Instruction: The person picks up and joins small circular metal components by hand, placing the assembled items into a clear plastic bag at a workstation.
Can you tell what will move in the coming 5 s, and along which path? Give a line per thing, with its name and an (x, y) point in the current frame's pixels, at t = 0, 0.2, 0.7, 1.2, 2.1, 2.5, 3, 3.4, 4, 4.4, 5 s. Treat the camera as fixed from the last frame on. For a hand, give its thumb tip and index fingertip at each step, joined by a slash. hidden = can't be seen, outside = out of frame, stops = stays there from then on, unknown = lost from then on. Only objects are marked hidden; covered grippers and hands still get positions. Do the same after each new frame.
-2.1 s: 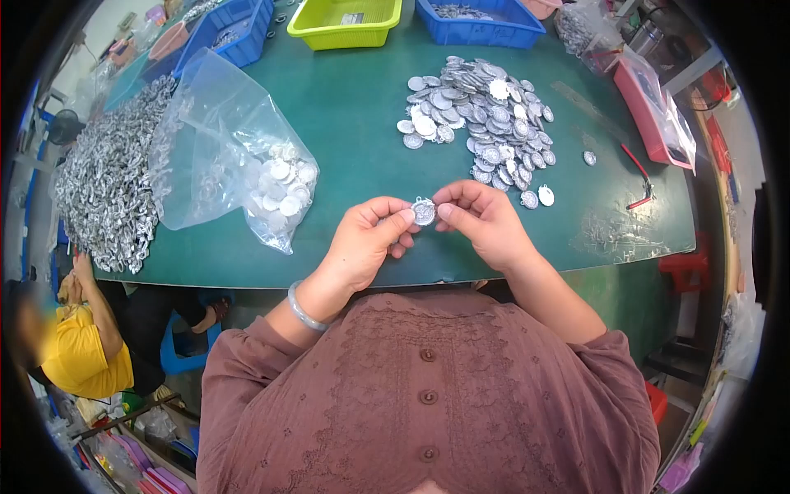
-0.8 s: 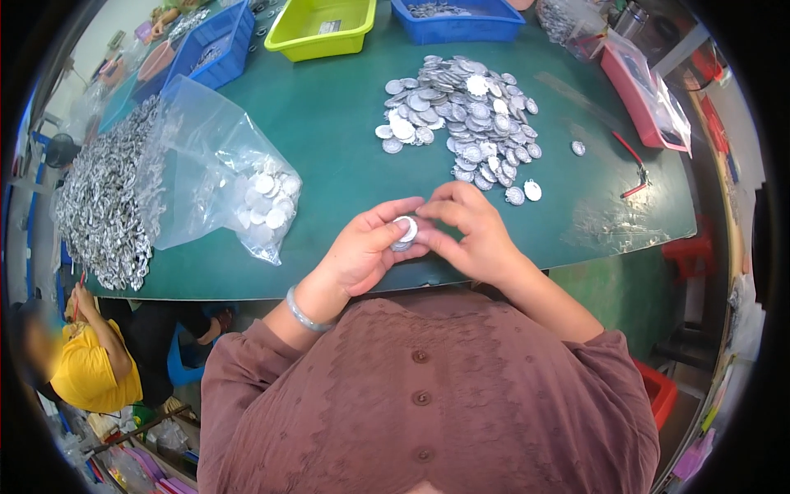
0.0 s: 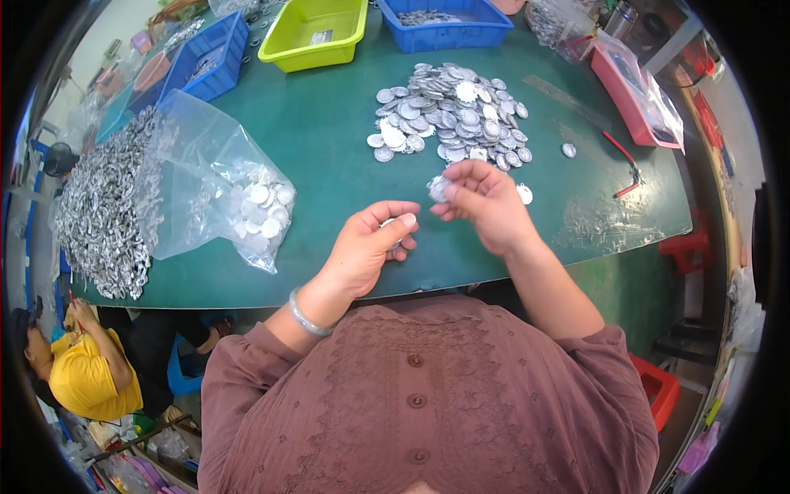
silver round pendant: (439, 189) (426, 205) (419, 213) (411, 213) (387, 234) hidden hidden hidden hidden hidden hidden
silver round pendant: hidden hidden (453, 180) (453, 180) (453, 180) (437, 191) (419, 213) (419, 207) (408, 220) (413, 217) (416, 212)
left hand: (409, 217)/(416, 211) (412, 212)/(414, 208) (404, 208)/(407, 212) (398, 211)/(419, 208) (386, 207)/(403, 209) (400, 213)/(410, 209) (401, 213)/(408, 213) (399, 214)/(408, 203) (394, 219)/(416, 207) (396, 215)/(415, 210) (392, 213)/(414, 213)
right hand: (449, 187)/(447, 178) (439, 201)/(436, 193) (435, 211)/(428, 204) (426, 223)/(422, 212) (464, 190)/(464, 180) (451, 192)/(447, 188) (435, 204)/(427, 206) (436, 204)/(428, 204) (428, 215)/(423, 210) (426, 217)/(424, 217) (430, 211)/(428, 212)

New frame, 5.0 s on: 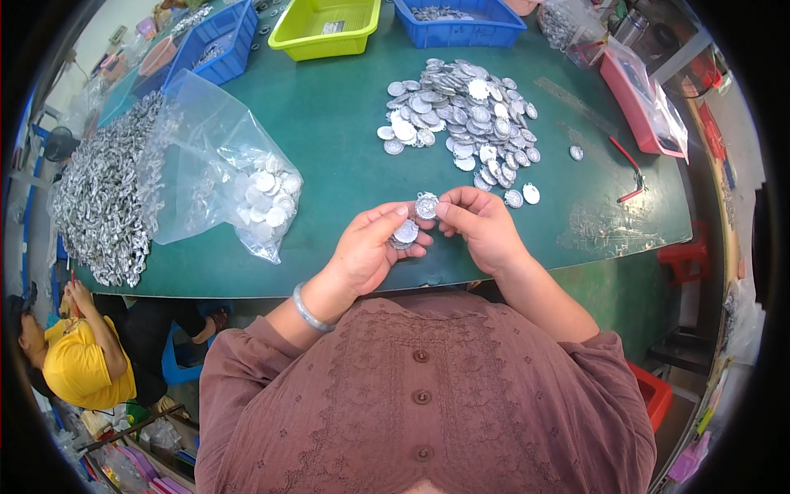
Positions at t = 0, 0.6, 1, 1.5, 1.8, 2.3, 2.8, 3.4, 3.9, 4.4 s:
stack of silver pendants: (404, 233) (402, 233) (398, 231) (400, 234) (405, 233) (406, 230) (411, 224) (404, 245) (392, 242) (400, 255)
silver round pendant: (426, 206) (420, 216) (412, 217) hidden hidden hidden hidden hidden hidden hidden
silver round pendant: hidden hidden hidden (418, 221) (423, 220) (428, 217) (432, 226) (403, 247) hidden hidden
left hand: (401, 206)/(423, 208) (402, 204)/(422, 203) (395, 200)/(420, 204) (392, 201)/(424, 209) (400, 227)/(424, 206) (404, 236)/(423, 207) (408, 229)/(419, 208) (392, 203)/(430, 216) (403, 222)/(413, 205) (417, 229)/(424, 227)
right hand: (439, 206)/(437, 207) (433, 214)/(429, 216) (459, 177)/(465, 170) (426, 221)/(423, 205) (430, 220)/(427, 201) (437, 216)/(434, 208) (438, 215)/(427, 210) (428, 232)/(418, 218) (521, 204)/(524, 187) (502, 209)/(506, 198)

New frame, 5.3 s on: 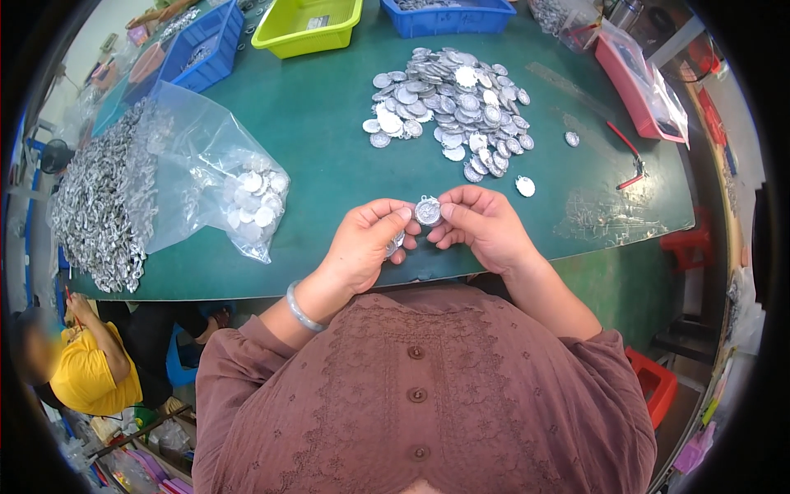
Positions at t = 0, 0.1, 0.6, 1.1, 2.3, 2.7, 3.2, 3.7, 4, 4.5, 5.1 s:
silver round pendant: (427, 211) (428, 209) (422, 207) (401, 209) hidden hidden hidden hidden hidden hidden hidden
silver round pendant: (525, 186) (525, 186) (525, 186) (525, 186) (419, 205) (416, 205) (418, 205) (405, 220) (392, 223) (387, 226) hidden
silver round pendant: hidden hidden hidden hidden hidden hidden hidden hidden hidden (450, 146) (412, 200)
left hand: (405, 210)/(415, 212) (404, 207)/(416, 209) (397, 200)/(416, 205) (379, 184)/(416, 203) (414, 211)/(424, 205) (402, 204)/(412, 205) (397, 209)/(414, 204) (392, 198)/(417, 203) (377, 191)/(413, 207) (387, 200)/(410, 203) (396, 202)/(403, 204)
right hand: (447, 203)/(436, 205) (448, 202)/(437, 205) (439, 207)/(428, 205) (530, 184)/(529, 172) (431, 222)/(430, 217) (452, 202)/(446, 191) (436, 208)/(429, 202) (427, 216)/(419, 208) (457, 157)/(458, 149) (457, 139)/(460, 138) (432, 192)/(422, 191)

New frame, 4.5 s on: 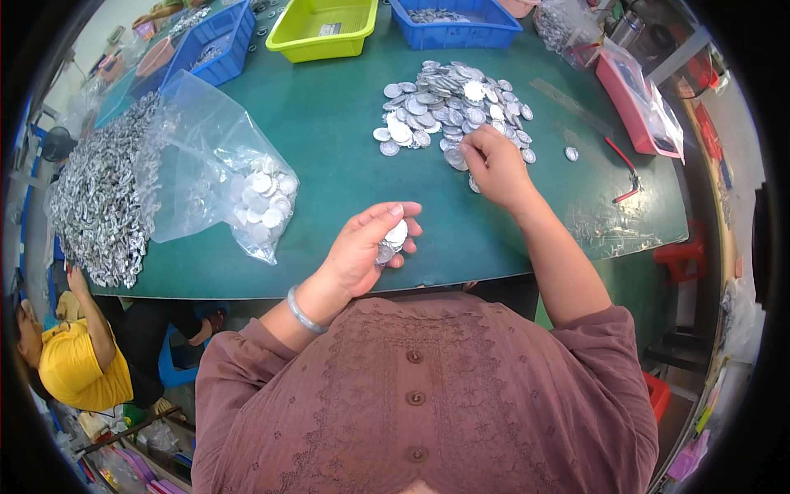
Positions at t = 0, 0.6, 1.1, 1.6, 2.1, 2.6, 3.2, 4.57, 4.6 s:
silver round pendant: (456, 157) (420, 207) (412, 208) (399, 224) (396, 232) hidden hidden hidden hidden
silver round pendant: hidden (458, 161) (458, 161) (458, 161) (455, 168) (422, 207) (418, 203) hidden hidden
left hand: (395, 207)/(417, 210) (404, 209)/(411, 211) (402, 207)/(417, 206) (389, 200)/(416, 213) (403, 213)/(414, 210) (407, 210)/(410, 213) (401, 209)/(418, 204) (414, 214)/(423, 202) (416, 215)/(424, 202)
right hand: (463, 151)/(466, 150) (439, 200)/(429, 199) (427, 218)/(421, 206) (463, 176)/(469, 164) (463, 164)/(459, 169) (440, 198)/(427, 199) (430, 215)/(425, 203) (432, 207)/(437, 205) (427, 216)/(430, 212)

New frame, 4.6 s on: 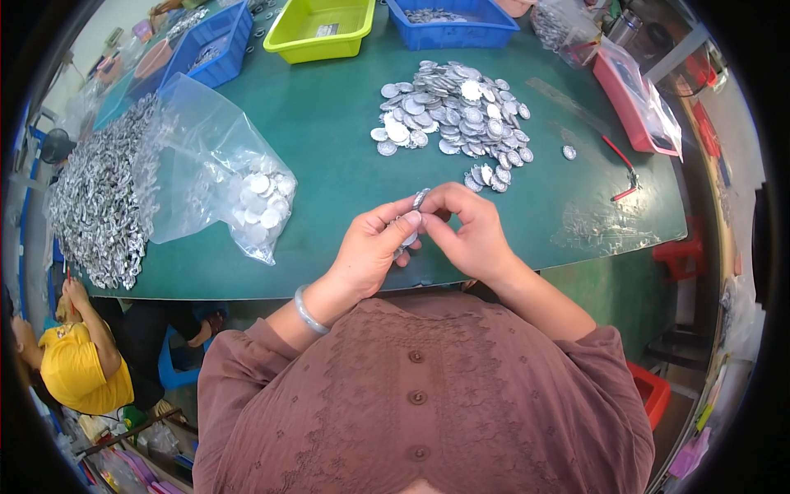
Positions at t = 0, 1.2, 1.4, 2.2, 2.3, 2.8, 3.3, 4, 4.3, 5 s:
stack of silver pendants: (405, 241) (397, 238) (391, 235) (145, 142) (151, 161) hidden hidden hidden hidden hidden
silver round pendant: (421, 198) (421, 206) (399, 216) hidden hidden hidden hidden hidden hidden hidden
silver round pendant: hidden hidden hidden hidden hidden hidden hidden (451, 195) (439, 206) (435, 212)
clear plastic bag of pendants: (220, 168) (220, 168) (220, 168) (220, 168) (220, 168) (237, 183) (225, 169) stops
left hand: (414, 215)/(422, 201) (394, 200)/(417, 206) (376, 191)/(415, 202) (161, 139)/(164, 123) (158, 149)/(158, 135) (231, 170)/(238, 130) (300, 209)/(305, 181) (436, 218)/(442, 213) (423, 205)/(431, 207) (416, 204)/(423, 215)
right hand: (425, 215)/(429, 211) (434, 214)/(433, 205) (427, 229)/(422, 220) (462, 219)/(457, 213) (465, 219)/(461, 214) (485, 211)/(482, 207) (497, 193)/(502, 172) (465, 193)/(455, 185) (459, 203)/(447, 201) (455, 205)/(445, 212)

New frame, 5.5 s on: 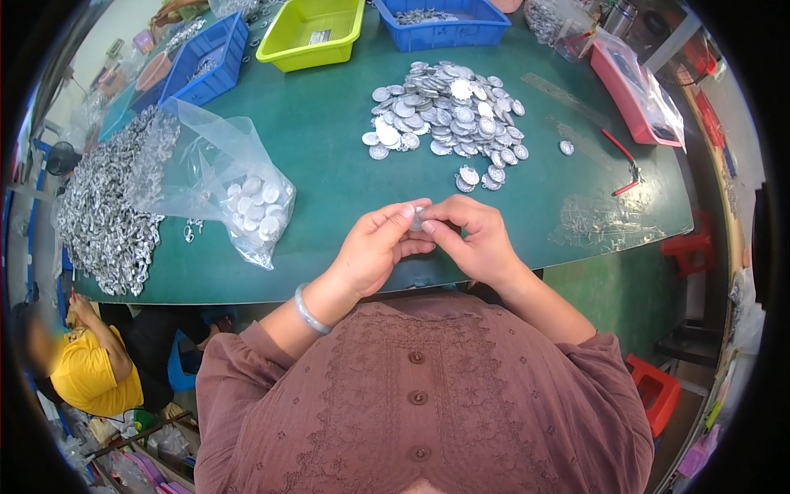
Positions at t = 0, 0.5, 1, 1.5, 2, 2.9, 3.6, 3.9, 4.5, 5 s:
silver round pendant: (416, 219) (405, 225) (407, 228) (407, 228) (407, 228) (391, 235) (383, 241) (388, 243) hidden hidden
silver round pendant: hidden hidden (462, 176) (427, 206) (413, 213) hidden hidden hidden hidden hidden
silver round pendant: hidden hidden hidden (466, 180) (466, 180) (441, 195) (396, 211) (401, 213) (390, 224) (388, 233)
left hand: (406, 207)/(429, 205) (396, 202)/(422, 215) (407, 212)/(421, 209) (408, 209)/(415, 211) (396, 204)/(422, 200) (397, 221)/(409, 210) (385, 214)/(403, 212) (389, 216)/(407, 215) (358, 184)/(412, 196) (403, 210)/(412, 211)
right hand: (433, 221)/(429, 215) (475, 191)/(481, 177) (473, 175)/(470, 176) (443, 208)/(437, 208) (442, 218)/(442, 207) (453, 183)/(444, 191) (422, 212)/(417, 202) (416, 217)/(416, 210) (479, 191)/(479, 177) (497, 191)/(507, 177)

